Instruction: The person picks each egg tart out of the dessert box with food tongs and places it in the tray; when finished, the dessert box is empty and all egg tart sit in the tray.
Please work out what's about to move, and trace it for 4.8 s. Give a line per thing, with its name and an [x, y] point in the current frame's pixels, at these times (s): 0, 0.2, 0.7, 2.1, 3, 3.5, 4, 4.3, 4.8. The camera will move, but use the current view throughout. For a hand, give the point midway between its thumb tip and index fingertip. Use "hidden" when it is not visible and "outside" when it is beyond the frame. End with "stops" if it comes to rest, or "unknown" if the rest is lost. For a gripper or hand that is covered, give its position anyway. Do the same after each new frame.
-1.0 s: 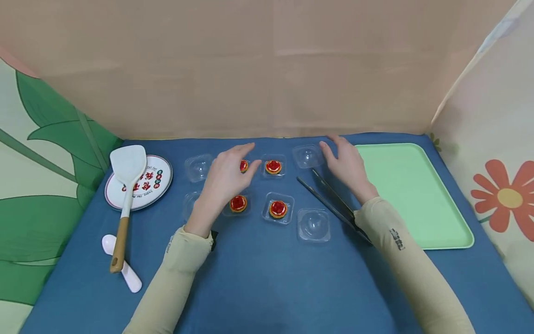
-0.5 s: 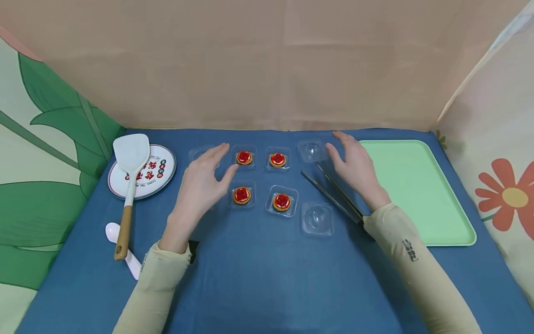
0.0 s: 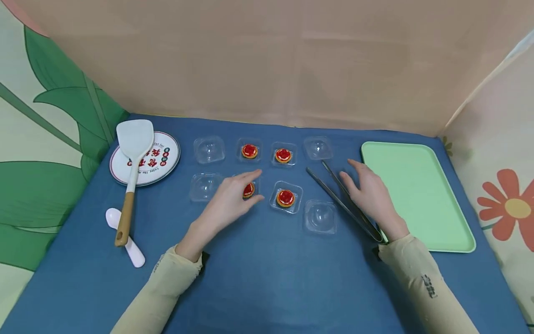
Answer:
metal food tongs: [346, 202] [346, 202] [340, 196] [343, 188] [344, 199] [338, 207] [333, 209] [330, 207] [326, 207]
left hand: [259, 184] [269, 189] [279, 191] [282, 198] [279, 193] stops
right hand: [341, 166] [346, 181] [345, 202] [349, 197] [353, 211] [346, 216] [340, 216] [338, 216] [332, 216]

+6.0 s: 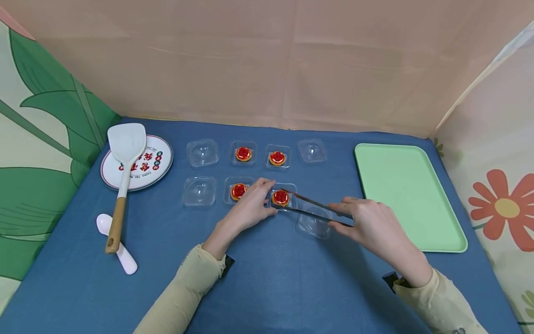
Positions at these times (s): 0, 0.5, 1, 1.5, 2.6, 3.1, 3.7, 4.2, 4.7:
metal food tongs: [319, 210] [318, 207] [321, 211] [330, 211] [391, 210] [414, 212] [420, 216] [422, 217] [416, 213]
egg tart with red topping: [281, 198] [279, 195] [282, 199] [287, 194] [347, 182] [375, 184] [385, 188] stops
right hand: [325, 218] [325, 216] [330, 220] [337, 219] [399, 221] [422, 226] [430, 230] [431, 231] [426, 229]

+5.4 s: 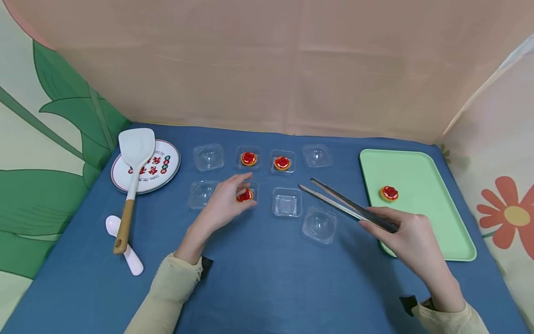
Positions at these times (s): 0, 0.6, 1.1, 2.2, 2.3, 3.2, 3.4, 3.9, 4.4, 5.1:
metal food tongs: [350, 206] [302, 206] [287, 207] [278, 204] [278, 204] [275, 203] [276, 203] [280, 203] [297, 198] [346, 194]
egg tart with red topping: [244, 195] [244, 195] [244, 195] [244, 197] [244, 197] [241, 195] [241, 195] [244, 193] [260, 183] [308, 172]
left hand: [251, 189] [234, 189] [233, 193] stops
right hand: [359, 218] [312, 215] [298, 216] [283, 212] [283, 212] [281, 212] [281, 212] [286, 211] [304, 207] [352, 207]

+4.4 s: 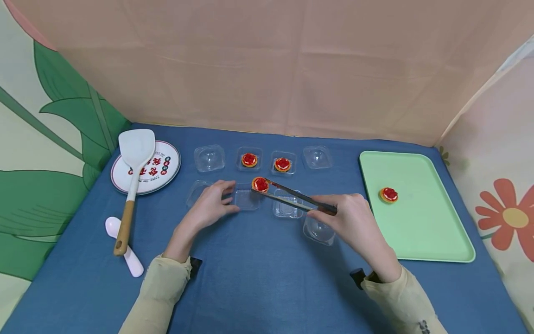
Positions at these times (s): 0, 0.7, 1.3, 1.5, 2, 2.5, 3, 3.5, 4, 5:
metal food tongs: [298, 199] [347, 196] [389, 206] [403, 208] [431, 214] [455, 224] [457, 225] [456, 225] [461, 227] [407, 194]
egg tart with red topping: [260, 185] [309, 173] [350, 177] [364, 178] [393, 180] [421, 194] stops
left hand: [233, 195] [233, 194] [233, 194] [233, 194] [234, 194] [234, 194] [234, 194] [234, 194] [233, 194] [228, 163]
right hand: [305, 208] [353, 208] [396, 218] [409, 222] [442, 230] [465, 237] [467, 238] [466, 241] [474, 241] [415, 207]

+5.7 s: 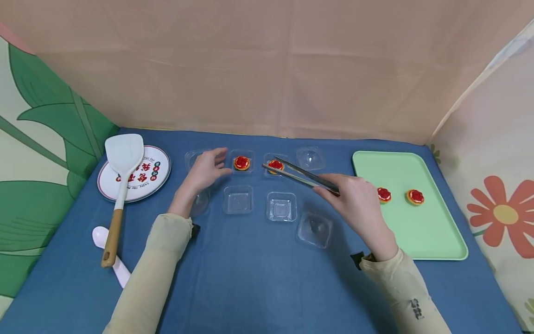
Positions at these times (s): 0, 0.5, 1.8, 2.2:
metal food tongs: [304, 177] [272, 171] [265, 169] [265, 169]
right hand: [313, 184] [279, 182] [268, 177] [268, 178]

